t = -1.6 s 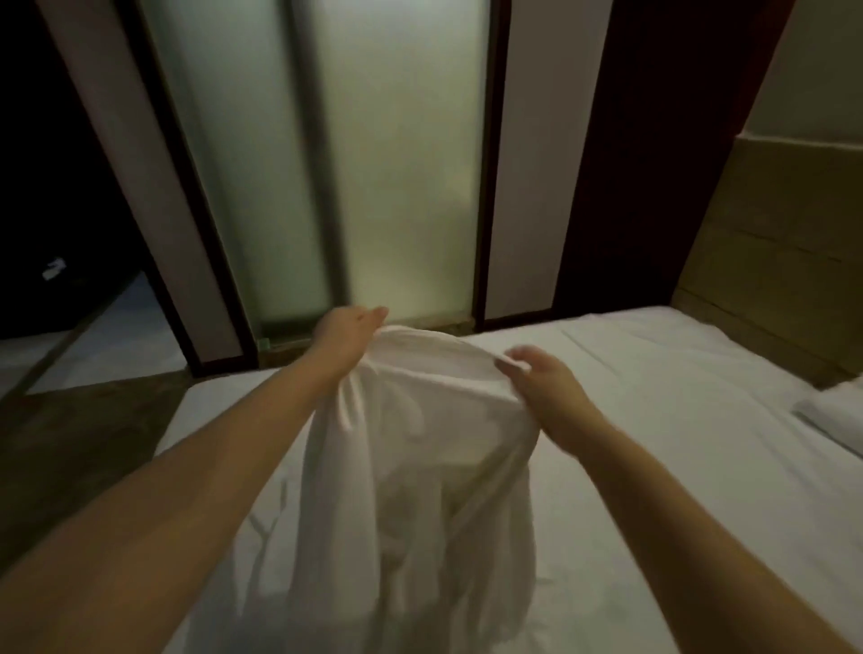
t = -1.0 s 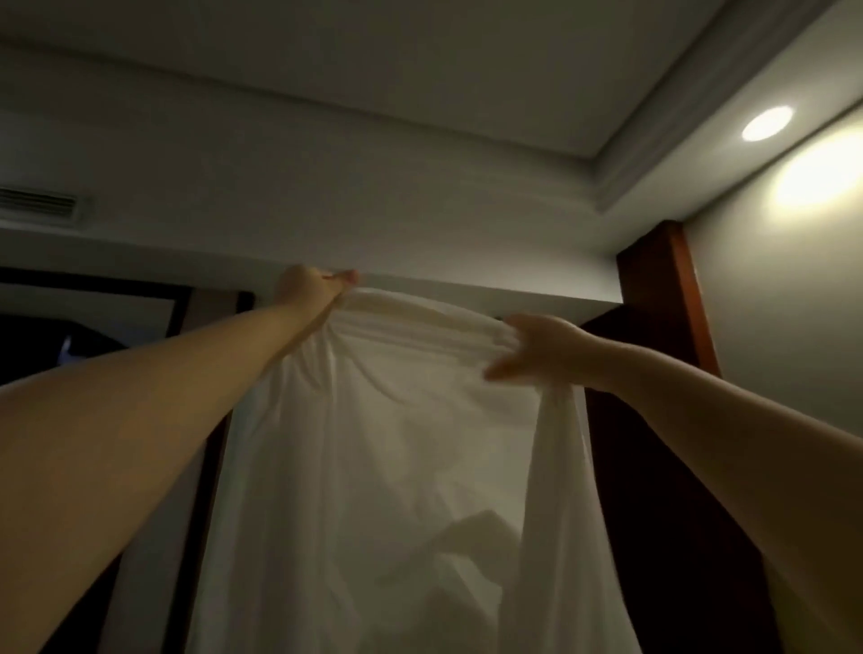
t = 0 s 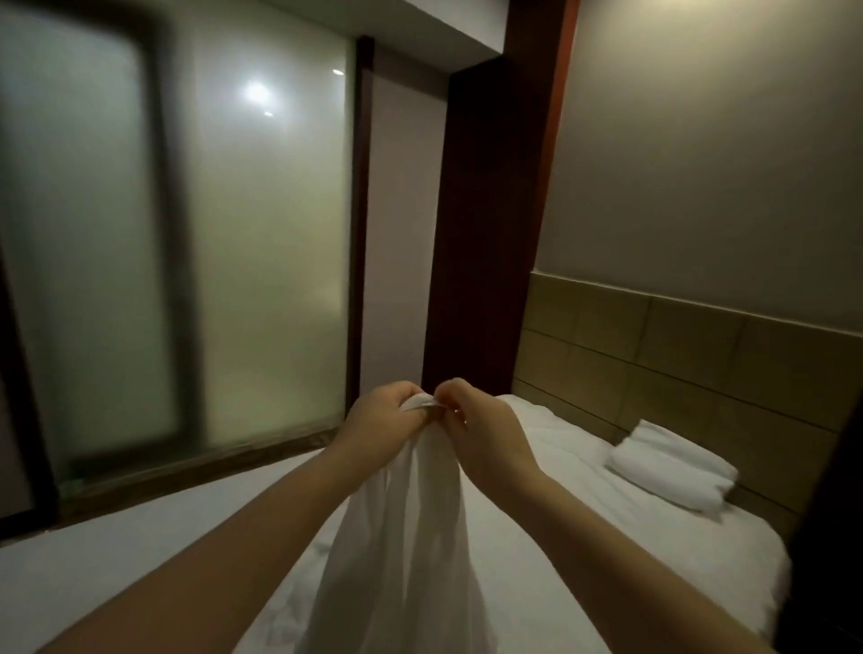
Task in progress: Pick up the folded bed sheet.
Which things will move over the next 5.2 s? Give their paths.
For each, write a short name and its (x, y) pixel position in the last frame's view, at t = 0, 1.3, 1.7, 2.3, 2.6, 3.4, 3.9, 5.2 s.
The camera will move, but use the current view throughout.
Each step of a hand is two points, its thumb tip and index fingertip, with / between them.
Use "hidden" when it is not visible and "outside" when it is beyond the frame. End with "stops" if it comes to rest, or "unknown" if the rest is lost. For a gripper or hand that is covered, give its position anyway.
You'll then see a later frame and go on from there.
large loose white bed sheet: (402, 546) outside outside outside outside outside outside outside
left hand: (443, 399)/(440, 405) (570, 547)/(581, 559) (265, 486)/(275, 503) (319, 624)/(331, 622) outside outside outside outside
right hand: (437, 402)/(429, 403) (601, 571)/(593, 592) (634, 620)/(640, 634) (640, 551)/(622, 539) (627, 555)/(603, 545) outside outside (539, 635)/(523, 617)

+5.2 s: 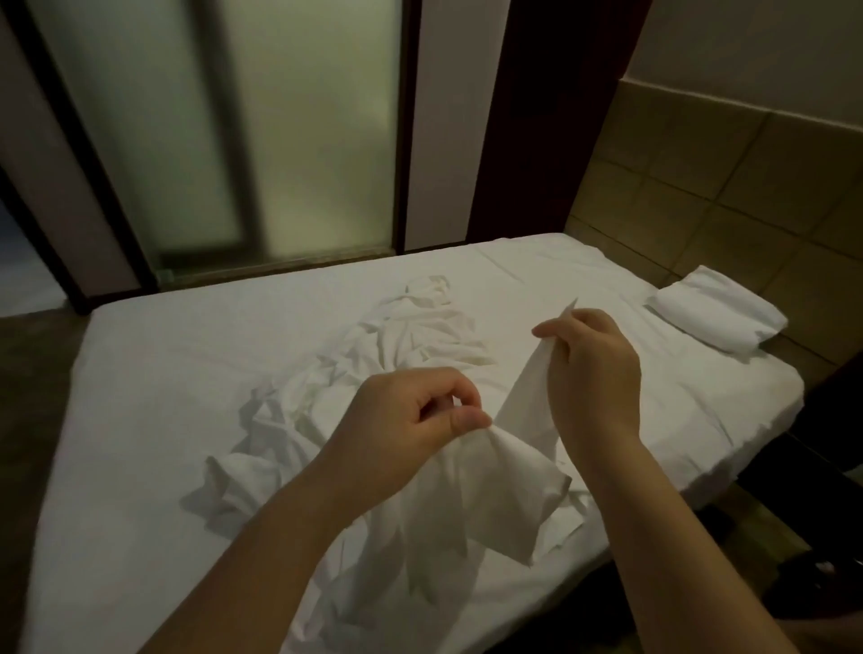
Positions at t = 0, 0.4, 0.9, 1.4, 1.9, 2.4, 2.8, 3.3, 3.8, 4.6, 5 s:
large loose white bed sheet: (438, 479) (418, 478) (435, 476) (475, 468) (509, 534) (468, 439) (413, 484) (428, 440) (456, 448) (419, 465) (436, 454)
left hand: (501, 402)/(487, 413) (443, 370)/(460, 359) (439, 410)/(442, 404) (471, 461)/(482, 493) (494, 438)/(502, 469) (401, 398)/(404, 428) (446, 343)/(456, 368) (409, 373)/(411, 384) (391, 359)/(396, 378) (349, 379)/(349, 386) (353, 353)/(356, 349)
right hand: (550, 332)/(538, 324) (431, 347)/(424, 397) (484, 344)/(491, 353) (611, 346)/(620, 360) (500, 503)/(510, 489) (596, 312)/(589, 334) (384, 432)/(393, 403) (479, 292)/(493, 318) (567, 311)/(580, 311) (479, 321)/(490, 348) (509, 302)/(503, 324)

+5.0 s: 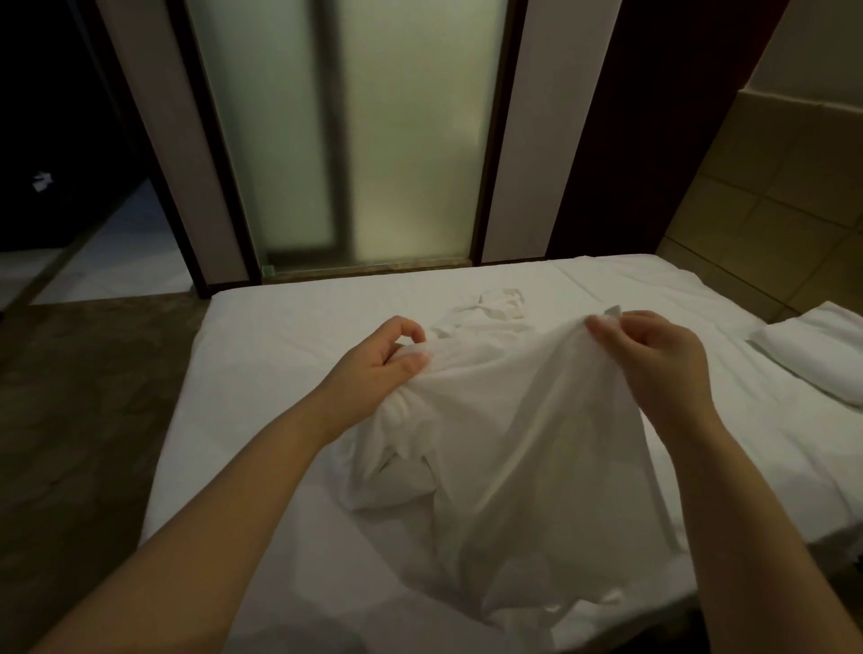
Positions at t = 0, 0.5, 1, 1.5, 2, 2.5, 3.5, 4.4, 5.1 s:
large loose white bed sheet: (499, 452) (466, 463) (467, 471) (500, 440) (466, 461) (495, 439) (512, 486) (496, 519) (517, 467)
left hand: (432, 347)/(435, 344) (484, 348)/(485, 348) (449, 321)/(451, 338) (432, 442)/(408, 455) (465, 376)/(477, 389) (475, 349)/(472, 365) (530, 346)/(548, 360) (466, 335)/(484, 351) (432, 384)/(427, 400)
right hand: (588, 315)/(578, 336) (452, 378)/(481, 385) (481, 333)/(495, 351) (624, 296)/(620, 307) (455, 390)/(467, 367) (553, 291)/(569, 318) (500, 361)/(496, 352) (462, 374)/(477, 384) (657, 290)/(653, 306)

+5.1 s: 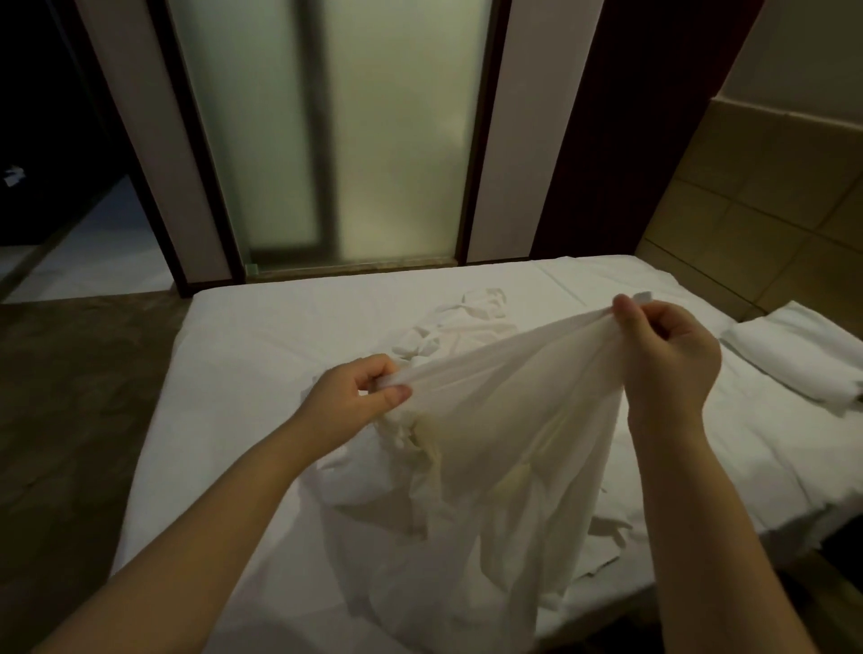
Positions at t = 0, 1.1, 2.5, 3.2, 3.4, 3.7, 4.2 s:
large loose white bed sheet: (485, 458) (423, 475) (372, 433) (441, 400) (456, 397) (464, 386) (443, 258)
left hand: (407, 381)/(401, 396) (387, 332)/(400, 370) (369, 291)/(373, 301) (441, 274)/(449, 276) (448, 279)/(451, 292) (368, 319)/(380, 331) (322, 86)/(335, 110)
right hand: (615, 292)/(612, 307) (433, 351)/(448, 375) (386, 303)/(391, 322) (430, 274)/(419, 302) (446, 283)/(444, 305) (462, 269)/(486, 279) (441, 114)/(464, 139)

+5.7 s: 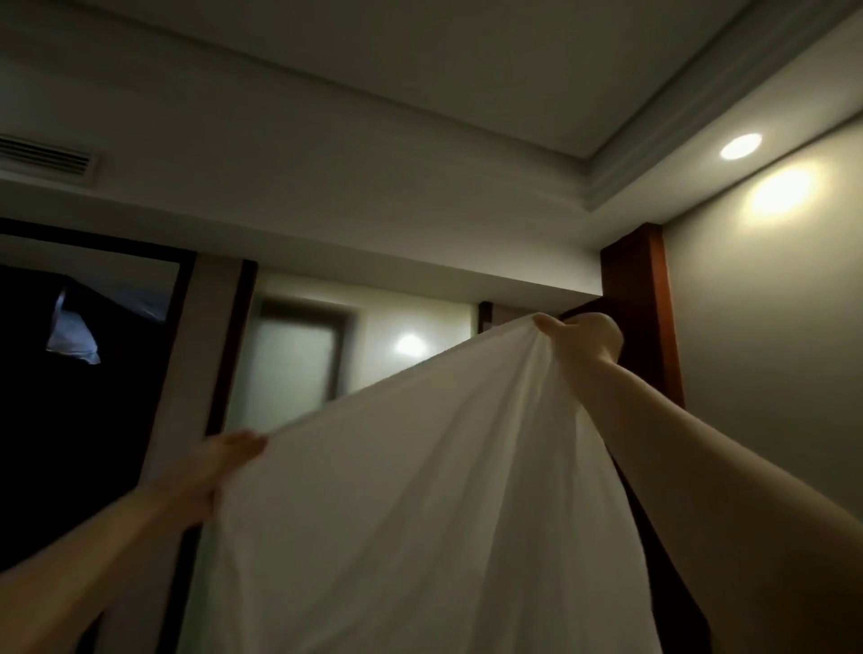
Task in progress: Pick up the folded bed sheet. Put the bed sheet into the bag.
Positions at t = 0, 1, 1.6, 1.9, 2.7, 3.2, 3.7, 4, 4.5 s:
large loose white bed sheet: (452, 519) outside outside outside outside outside outside outside outside
left hand: (260, 446)/(273, 460) (412, 499)/(410, 516) (245, 590)/(237, 626) (158, 606)/(164, 617) (262, 635)/(277, 653) outside outside (180, 606)/(203, 612) (298, 642)/outside
right hand: (534, 310)/(554, 332) (363, 518)/(382, 549) (426, 508)/(424, 537) (499, 514)/(504, 529) (259, 629)/(277, 633) outside (398, 648)/outside outside (312, 636)/(329, 638)

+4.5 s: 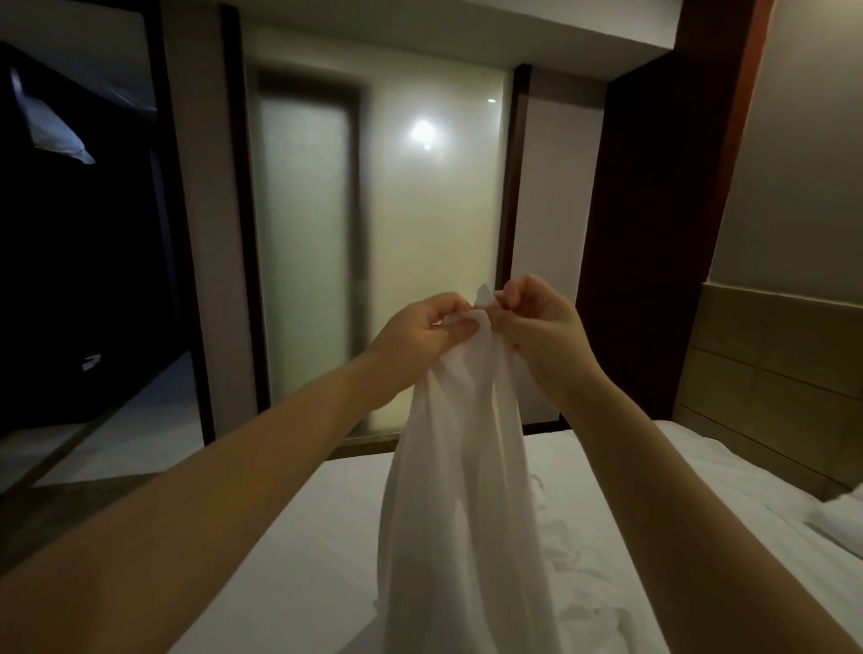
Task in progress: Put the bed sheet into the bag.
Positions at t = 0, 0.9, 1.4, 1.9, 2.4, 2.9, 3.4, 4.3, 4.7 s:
large loose white bed sheet: (465, 499) (514, 532) (544, 430) (540, 402) (545, 409) (546, 405) (529, 415) (537, 402) (595, 388)
left hand: (477, 314)/(480, 327) (562, 328)/(561, 328) (526, 209)/(516, 220) (579, 144)/(577, 159) (585, 165)/(580, 172) (566, 168)/(566, 174) (564, 174)/(566, 178) (563, 195)/(566, 202) (550, 153)/(548, 165)
right hand: (483, 313)/(507, 308) (546, 354)/(561, 348) (620, 284)/(604, 283) (581, 261)/(591, 242) (573, 240)/(582, 248) (583, 285)/(588, 284) (556, 293)/(565, 330) (558, 365)/(561, 380) (629, 289)/(626, 308)

